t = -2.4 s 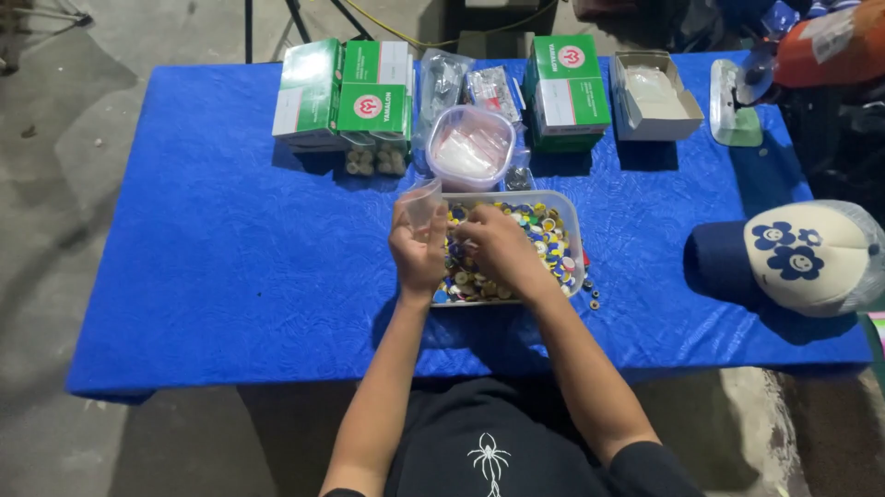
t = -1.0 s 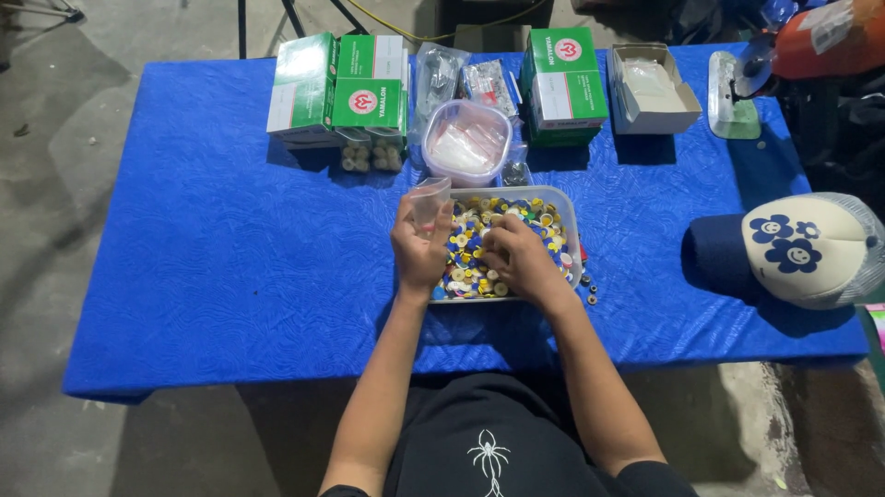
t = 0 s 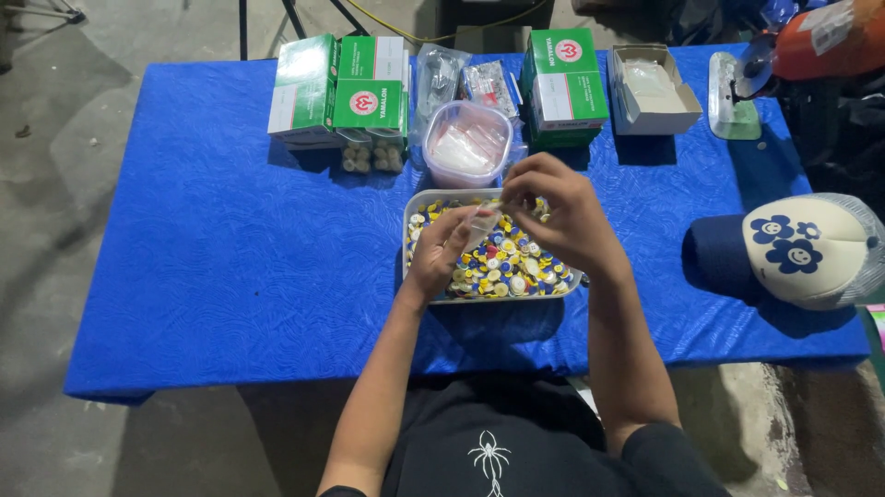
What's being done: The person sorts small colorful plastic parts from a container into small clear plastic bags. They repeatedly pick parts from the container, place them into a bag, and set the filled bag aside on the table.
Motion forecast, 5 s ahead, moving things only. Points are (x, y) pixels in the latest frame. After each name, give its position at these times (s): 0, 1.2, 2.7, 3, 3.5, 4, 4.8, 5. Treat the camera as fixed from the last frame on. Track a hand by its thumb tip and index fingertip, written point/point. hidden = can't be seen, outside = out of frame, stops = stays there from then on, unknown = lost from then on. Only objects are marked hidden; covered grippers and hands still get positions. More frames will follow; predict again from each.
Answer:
small clear plastic bag with red and white parts: (477, 226) (480, 225) (503, 219) (508, 223) (513, 231) (453, 193) (392, 186) (395, 185)
left hand: (469, 218)/(491, 207) (454, 211)/(480, 202) (501, 243)/(489, 241) (500, 242)/(491, 251) (504, 252)/(497, 241) (454, 204)/(454, 212) (391, 204)/(396, 212) (394, 202)/(401, 209)
right hand: (504, 206)/(498, 200) (477, 257)/(485, 252) (501, 244)/(507, 231) (497, 249)/(506, 242) (510, 234)/(506, 228) (493, 238)/(516, 204) (426, 285)/(418, 237) (446, 257)/(440, 233)

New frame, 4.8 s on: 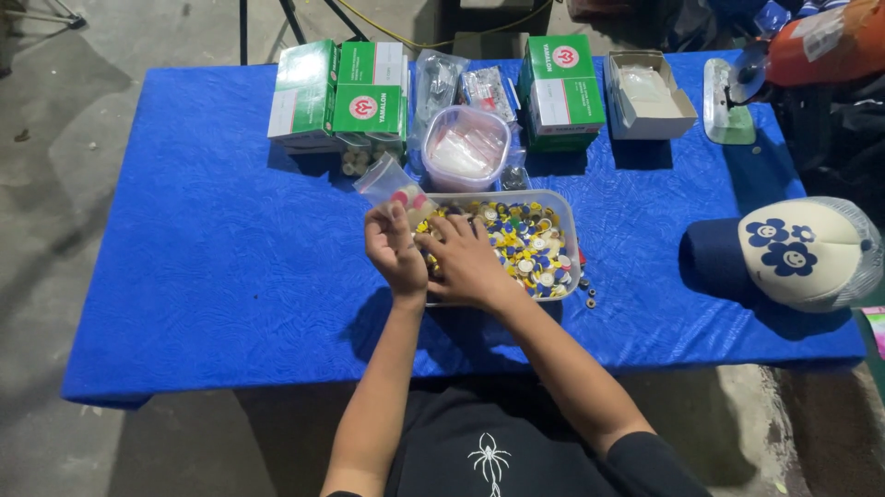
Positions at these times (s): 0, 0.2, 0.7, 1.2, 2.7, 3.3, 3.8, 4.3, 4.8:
small clear plastic bag with red and white parts: (394, 191) (397, 189) (415, 192) (422, 193) (478, 250) stops
left hand: (393, 207)/(399, 216) (396, 206)/(403, 213) (409, 204)/(416, 214) (415, 207)/(420, 211) (498, 270)/(480, 224) (498, 269)/(476, 226) stops
right hand: (428, 289)/(419, 241) (448, 261)/(441, 237) (502, 233)/(494, 219) (498, 259)/(495, 244) (514, 255)/(499, 235) (512, 248)/(508, 241) (514, 249)/(510, 245) (507, 254)/(502, 243) (521, 240)/(514, 235)

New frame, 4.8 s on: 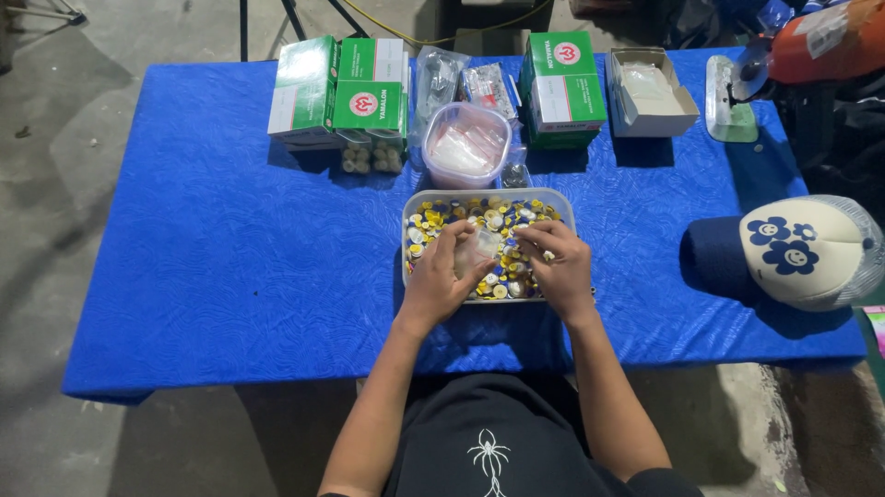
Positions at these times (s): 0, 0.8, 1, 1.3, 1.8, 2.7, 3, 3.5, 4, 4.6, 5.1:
small clear plastic bag with red and white parts: (476, 251) (465, 249) (460, 244) (463, 246) (463, 252) (504, 225) (505, 234) (509, 235) (499, 235) (503, 238) (345, 157)
left hand: (497, 265)/(474, 228) (491, 261)/(462, 231) (482, 255)/(449, 230) (487, 258)/(449, 232) (492, 265)/(454, 237) (500, 251)/(488, 244) (489, 253)/(489, 248) (497, 257)/(498, 252) (492, 239)/(492, 239) (491, 248)/(491, 243) (331, 165)/(334, 151)
right hand: (520, 236)/(513, 231) (498, 224)/(486, 213) (509, 240)/(503, 228) (491, 253)/(490, 245) (479, 234)/(476, 217) (495, 254)/(499, 225) (499, 244)/(495, 243) (498, 243)/(502, 253) (491, 248)/(492, 243) (507, 238)/(506, 244) (512, 236)/(504, 229)

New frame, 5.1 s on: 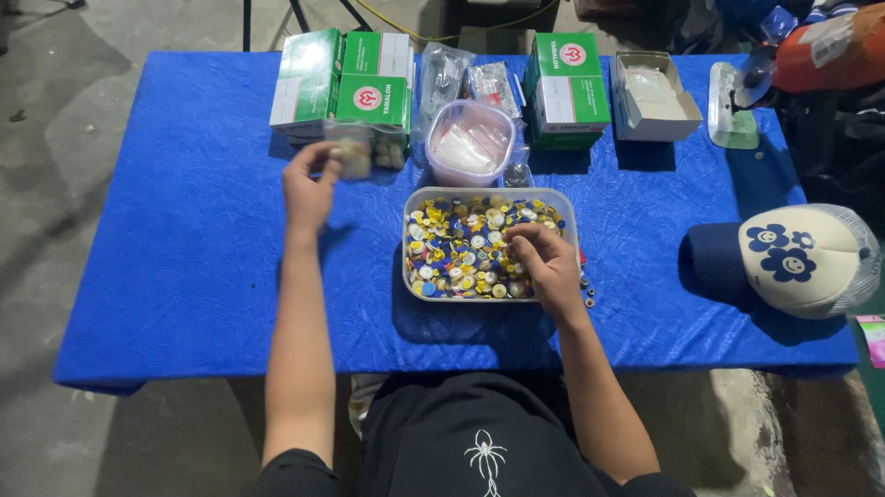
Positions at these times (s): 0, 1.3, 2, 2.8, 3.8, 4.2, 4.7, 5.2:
small clear plastic bag with red and white parts: (350, 152) (321, 139) stops
small empty clear plastic bag: hidden hidden (463, 142) (488, 254) (489, 272) (488, 265) (483, 272) (492, 262)
left hand: (335, 160)/(338, 146) (323, 150)/(316, 141) (486, 172)/(478, 139) (472, 262)/(477, 253) (496, 301)/(497, 244) (502, 291)/(490, 240) (504, 285)/(498, 246) (486, 262)/(498, 242)
right hand: (515, 237)/(508, 230) (511, 240)/(502, 231) (502, 240)/(493, 232) (504, 249)/(503, 217) (490, 261)/(499, 235) (505, 250)/(504, 238) (501, 267)/(497, 262) (502, 250)/(492, 244)

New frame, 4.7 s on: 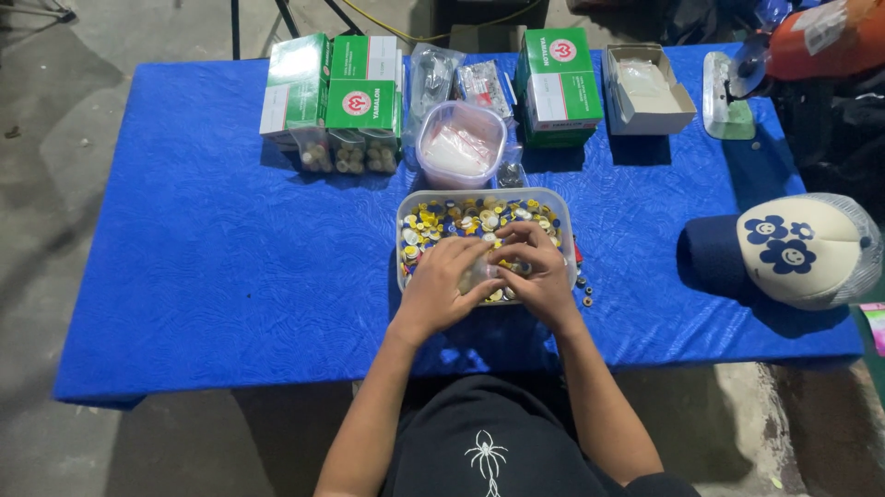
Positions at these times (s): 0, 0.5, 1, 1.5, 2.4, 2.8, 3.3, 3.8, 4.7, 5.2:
small empty clear plastic bag: (478, 272) (487, 262) (476, 271) (507, 280) (502, 293) (476, 266) (475, 275) (473, 274) (459, 265) (482, 268)
left hand: (499, 284)/(493, 245) (481, 262)/(492, 241) (471, 254)/(494, 242) (485, 276)/(484, 268) (486, 280)/(483, 269) (491, 289)/(490, 237) (493, 295)/(487, 248) (496, 294)/(489, 247) (491, 276)/(465, 223) (478, 253)/(461, 263)
right hand: (496, 266)/(492, 261) (496, 249)/(486, 243) (492, 253)/(497, 230) (498, 253)/(495, 233) (501, 260)/(490, 252) (499, 251)/(499, 224) (489, 264)/(490, 226) (490, 262)/(491, 222) (486, 280)/(479, 239) (502, 251)/(505, 221)

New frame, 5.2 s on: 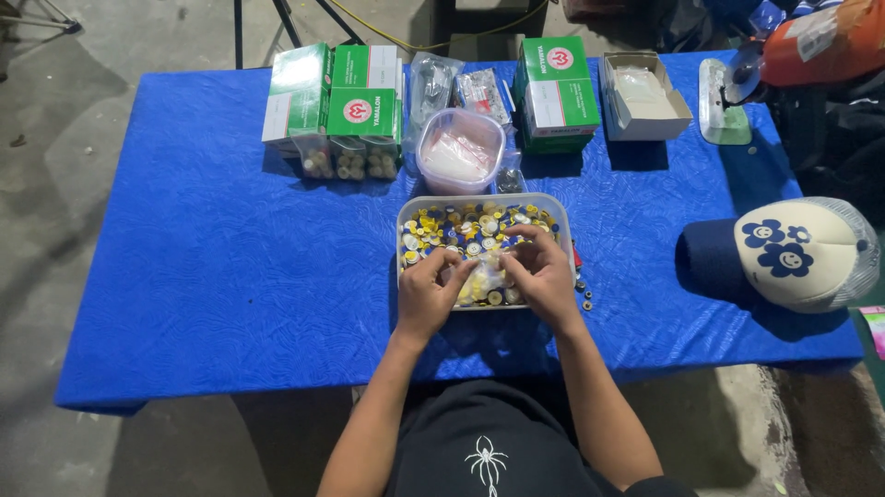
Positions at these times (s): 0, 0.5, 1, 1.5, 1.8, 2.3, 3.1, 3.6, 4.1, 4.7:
small empty clear plastic bag: (483, 276) (482, 265) (475, 257) (485, 271) (484, 276) (483, 282) (481, 267) (485, 258) stops
left hand: (478, 262)/(462, 272) (471, 249)/(450, 238) (486, 263)/(452, 215) (494, 295)/(486, 243) (492, 295)/(487, 252) (482, 290)/(488, 262) (492, 279)/(483, 252) (479, 266)/(471, 250) (474, 261)/(467, 265) (475, 261)/(454, 232)
right hand: (502, 260)/(504, 230) (504, 252)/(513, 218) (505, 248)/(511, 222) (494, 258)/(497, 226) (492, 261)/(495, 229) (482, 270)/(476, 240) (497, 263)/(500, 233) (500, 257)/(507, 232) (496, 261)/(503, 230) (508, 250)/(515, 227)

